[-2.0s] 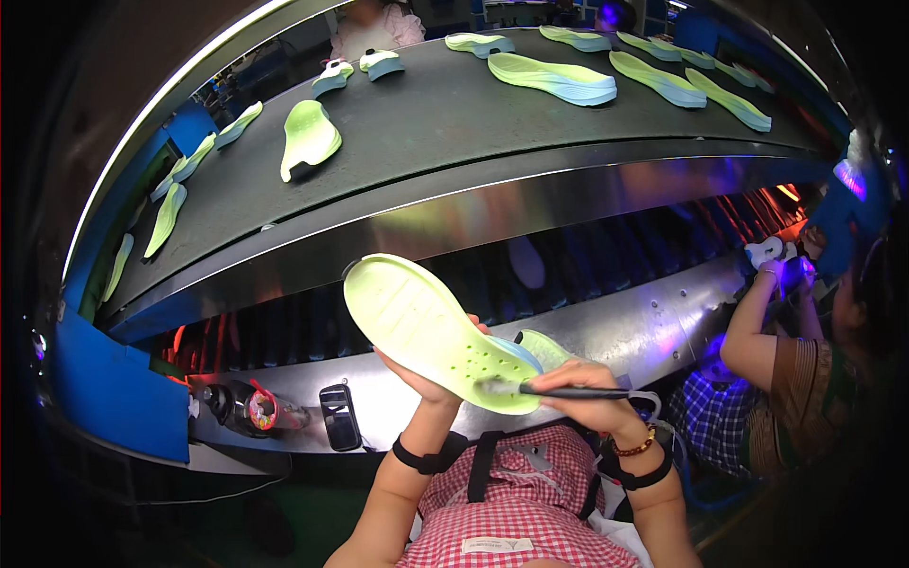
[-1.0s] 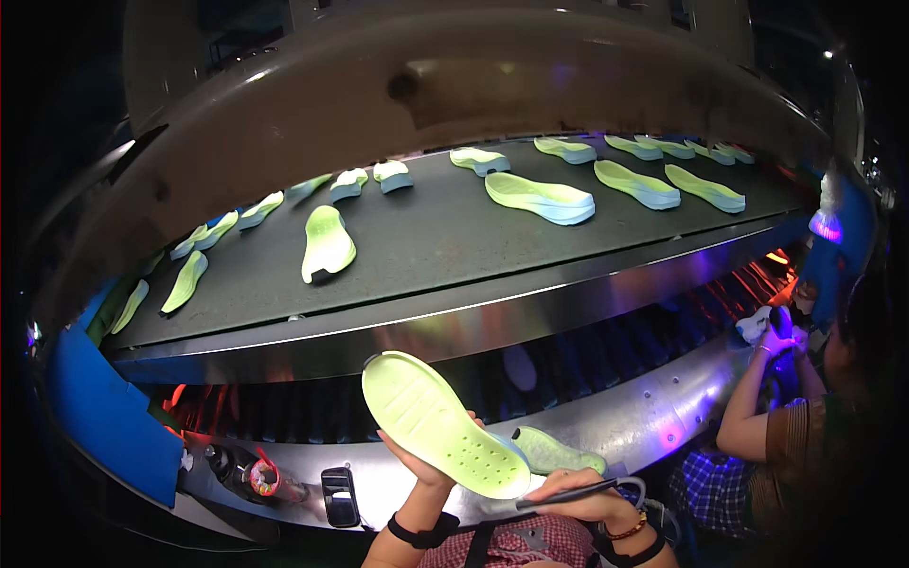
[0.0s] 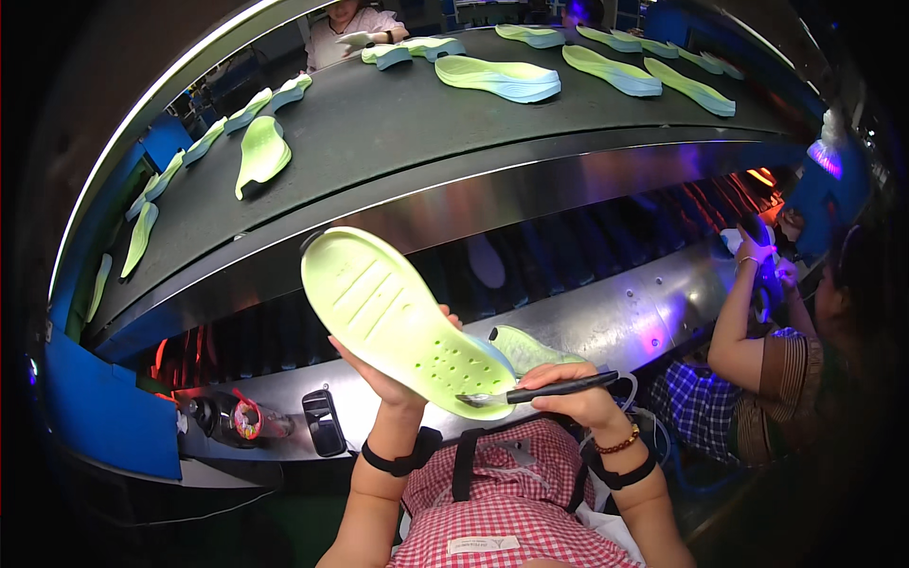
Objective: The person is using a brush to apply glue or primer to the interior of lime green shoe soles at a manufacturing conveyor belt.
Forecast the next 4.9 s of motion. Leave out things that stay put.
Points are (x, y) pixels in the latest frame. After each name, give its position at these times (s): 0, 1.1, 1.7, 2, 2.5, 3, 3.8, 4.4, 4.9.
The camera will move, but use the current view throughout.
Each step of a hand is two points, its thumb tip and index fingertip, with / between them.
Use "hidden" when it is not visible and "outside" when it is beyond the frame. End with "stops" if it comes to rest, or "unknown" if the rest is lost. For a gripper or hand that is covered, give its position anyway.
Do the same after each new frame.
black glue brush with feed tube: (540, 392) (564, 422) (579, 425) (549, 406) (541, 460) (547, 411) (544, 425) (557, 414) (576, 443)
lime green and blue shoe sole: (402, 324) (522, 376) (497, 373) (472, 373) (446, 365) (446, 353) (459, 306) (478, 287) (546, 361)
left hand: (331, 338)/(404, 286) (458, 373)/(491, 378) (396, 374)/(427, 369) (413, 345)/(477, 333) (391, 354)/(450, 331) (377, 347)/(442, 308) (407, 371)/(476, 332) (417, 349)/(465, 319) (484, 363)/(514, 363)
right hand: (534, 410)/(526, 392) (567, 438)/(551, 429) (566, 439)/(560, 428) (543, 421)/(539, 402) (531, 454)/(525, 446) (536, 429)/(530, 414) (542, 430)/(535, 416) (545, 435)/(536, 419) (574, 447)/(551, 444)

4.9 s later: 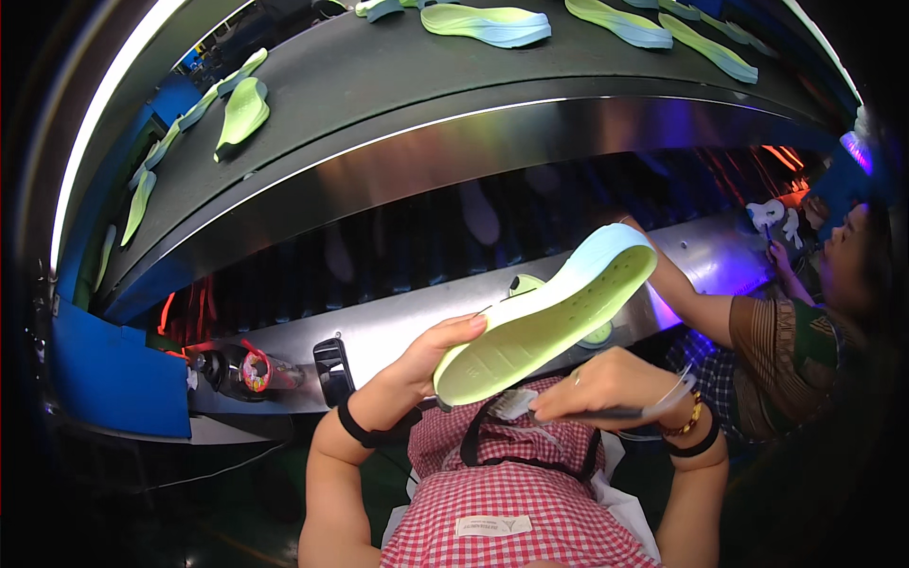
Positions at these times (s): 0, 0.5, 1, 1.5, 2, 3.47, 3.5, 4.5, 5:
black glue brush with feed tube: (571, 410) (603, 386) (586, 328) (616, 324) (575, 320) (590, 324) (590, 324) (590, 324) (583, 310)
lime green and blue shoe sole: (547, 318) (526, 334) (530, 311) (421, 163) (307, 77) stops
lime green and blue shoe sole: (486, 24) (486, 24) (486, 24) (486, 24) (486, 24) (486, 24) (486, 24) (486, 24) (479, 95)
left hand: (481, 315)/(514, 317) (475, 328)/(501, 335) (473, 322)/(506, 318) (320, 220)/(381, 185) (413, 283)/(450, 277) (446, 297)/(459, 307) (445, 297)/(457, 305) (527, 48)/(512, 4) (430, 119)/(409, 101)
right hand: (568, 415)/(545, 409) (603, 389)/(577, 388) (580, 333)/(572, 319) (622, 333)/(620, 317) (584, 315)/(570, 326) (858, 305)/(854, 306) (857, 305)/(853, 306) (636, 359)/(605, 376) (630, 315)/(617, 302)

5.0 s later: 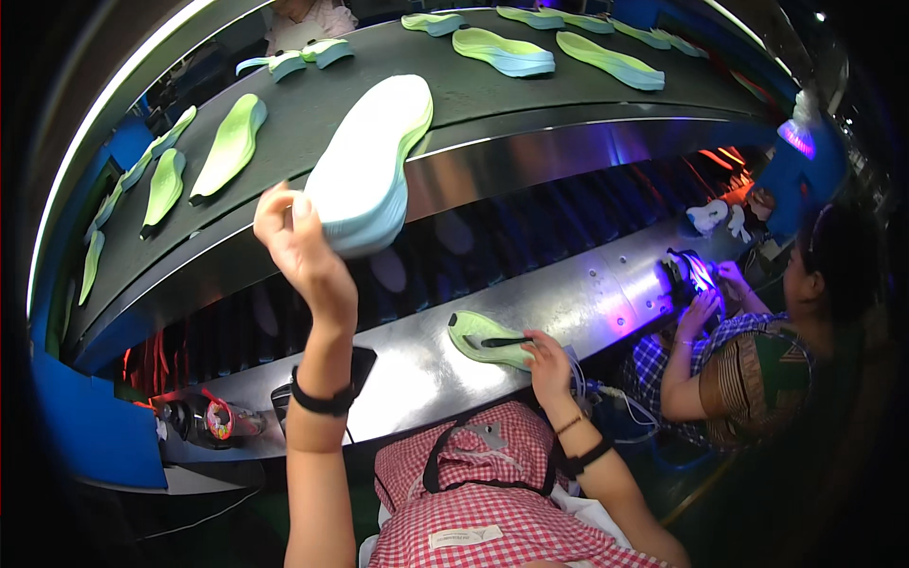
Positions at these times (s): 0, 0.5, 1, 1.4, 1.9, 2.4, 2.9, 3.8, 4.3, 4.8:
black glue brush with feed tube: (500, 342) (525, 331) (508, 347) (490, 321) (498, 366) (487, 414) (496, 428) (481, 427) (500, 410) (517, 390)
lime green and blue shoe sole: (369, 163) (424, 383) (465, 377) (468, 372) (447, 365) (407, 347) (359, 340) (478, 334) (464, 372) (431, 374)
left hand: (325, 193)/(310, 174) (400, 373)/(444, 368) (413, 349)/(484, 346) (417, 347)/(469, 337) (394, 339)/(452, 326) (348, 351)/(421, 318) (299, 352)/(369, 302) (402, 364)/(444, 355) (402, 373)/(439, 372) (347, 372)/(390, 371)
right hand: (549, 343)/(536, 331) (518, 330)/(516, 322) (498, 352)/(495, 339) (476, 327)/(475, 317) (488, 387)/(482, 370) (479, 415)/(468, 400) (489, 433)/(475, 418) (485, 440)/(472, 427) (512, 425)/(496, 415) (515, 410)/(505, 397)

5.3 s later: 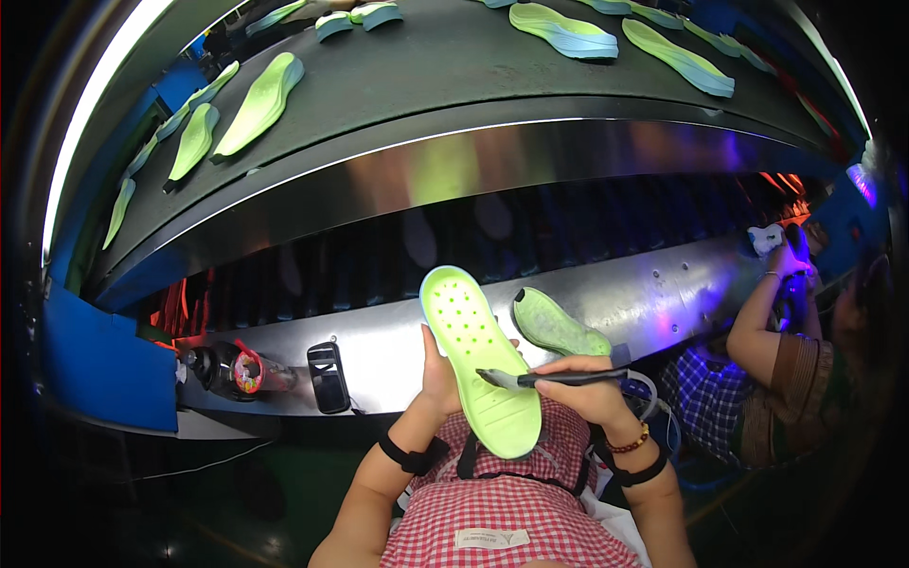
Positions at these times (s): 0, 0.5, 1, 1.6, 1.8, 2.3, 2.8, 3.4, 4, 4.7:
black glue brush with feed tube: (551, 378) (548, 422) (537, 423) (546, 380) (542, 415) (548, 396) (571, 399) (599, 383) (611, 308) (603, 341)
lime green and blue shoe sole: (481, 361) (448, 343) (426, 323) (435, 275) (454, 274) (481, 246) (548, 346) (518, 346) (531, 338) (308, 69)
left hand: (426, 324)/(494, 319) (382, 327)/(446, 298) (352, 321)/(428, 280) (383, 346)/(459, 304) (401, 339)/(469, 302) (409, 316)/(462, 283) (492, 333)/(522, 339) (466, 339)/(487, 341) (479, 346)/(508, 342) (503, 61)/(483, 42)
right hand: (540, 387)/(538, 371) (537, 429)/(530, 413) (530, 431)/(521, 416) (547, 399)/(540, 378) (534, 418)/(528, 398) (534, 416)/(526, 399) (570, 423)/(548, 419) (598, 395)/(582, 385) (599, 318)/(600, 302) (598, 342)/(598, 325)

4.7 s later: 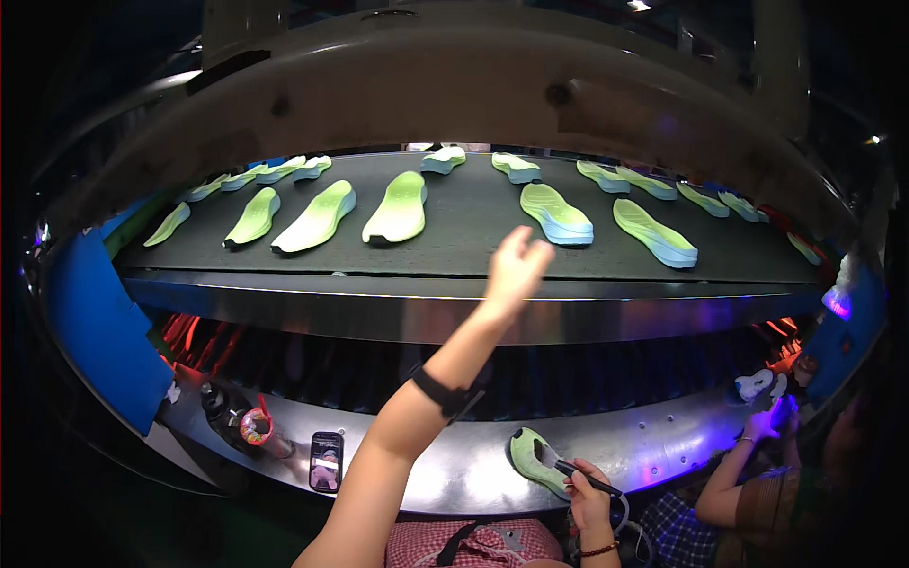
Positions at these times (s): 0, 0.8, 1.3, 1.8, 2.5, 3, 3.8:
black glue brush with feed tube: (579, 474) (589, 471) (608, 471) (548, 454) (527, 510) (531, 479) (541, 504)
lime green and blue shoe sole: (555, 214) (543, 290) (502, 468) (504, 475) (480, 456) (490, 452) (454, 410)
left hand: (533, 246)/(522, 226) (538, 313)/(518, 291) (489, 462)/(525, 467) (463, 445)/(527, 454) (436, 433)/(489, 433) (434, 430)/(499, 426) (384, 403)/(471, 388)
right hand: (574, 475)/(577, 462) (621, 464)/(597, 470) (600, 472)/(602, 459) (540, 456)/(538, 447) (520, 513)/(516, 502) (523, 489)/(519, 473) (534, 513)/(530, 496)

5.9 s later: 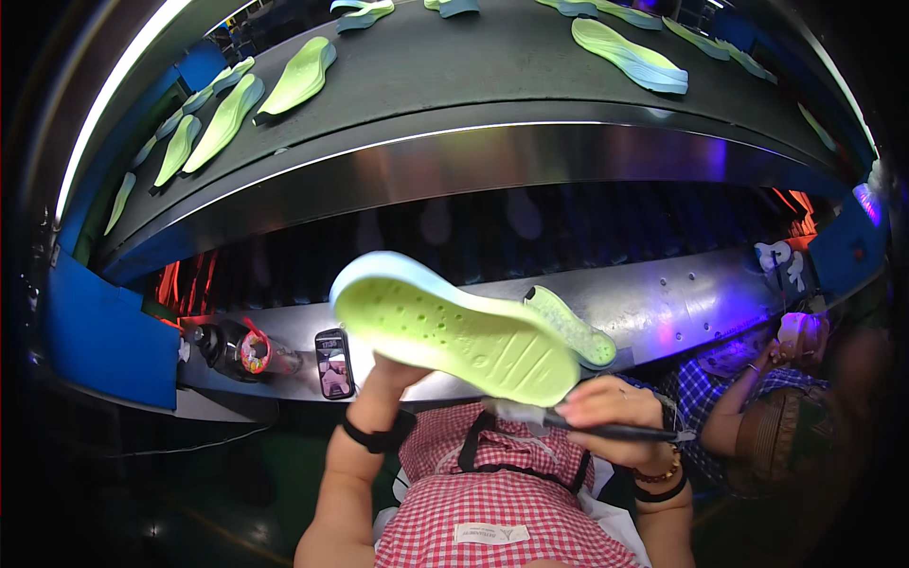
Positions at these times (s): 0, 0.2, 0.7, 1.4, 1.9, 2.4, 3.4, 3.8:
black glue brush with feed tube: (579, 423) (558, 376) (563, 403) (568, 402) (555, 396) (563, 395) (609, 408) (566, 399)
lime green and blue shoe sole: (454, 329) (490, 348) (466, 333) (452, 302) (495, 271) (514, 255) (539, 354) (548, 332)
left hand: (386, 332)/(429, 301) (428, 306)/(501, 296) (397, 306)/(471, 286) (371, 289)/(455, 252) (433, 329)/(502, 296) (447, 316)/(493, 289) (501, 340)/(520, 350) (493, 330)/(521, 328)
right hand: (573, 438)/(570, 417) (544, 384)/(543, 365) (551, 413)/(546, 396) (557, 419)/(550, 400) (550, 409)/(543, 388) (554, 412)/(543, 393) (605, 411)/(579, 412) (571, 408)/(557, 389)

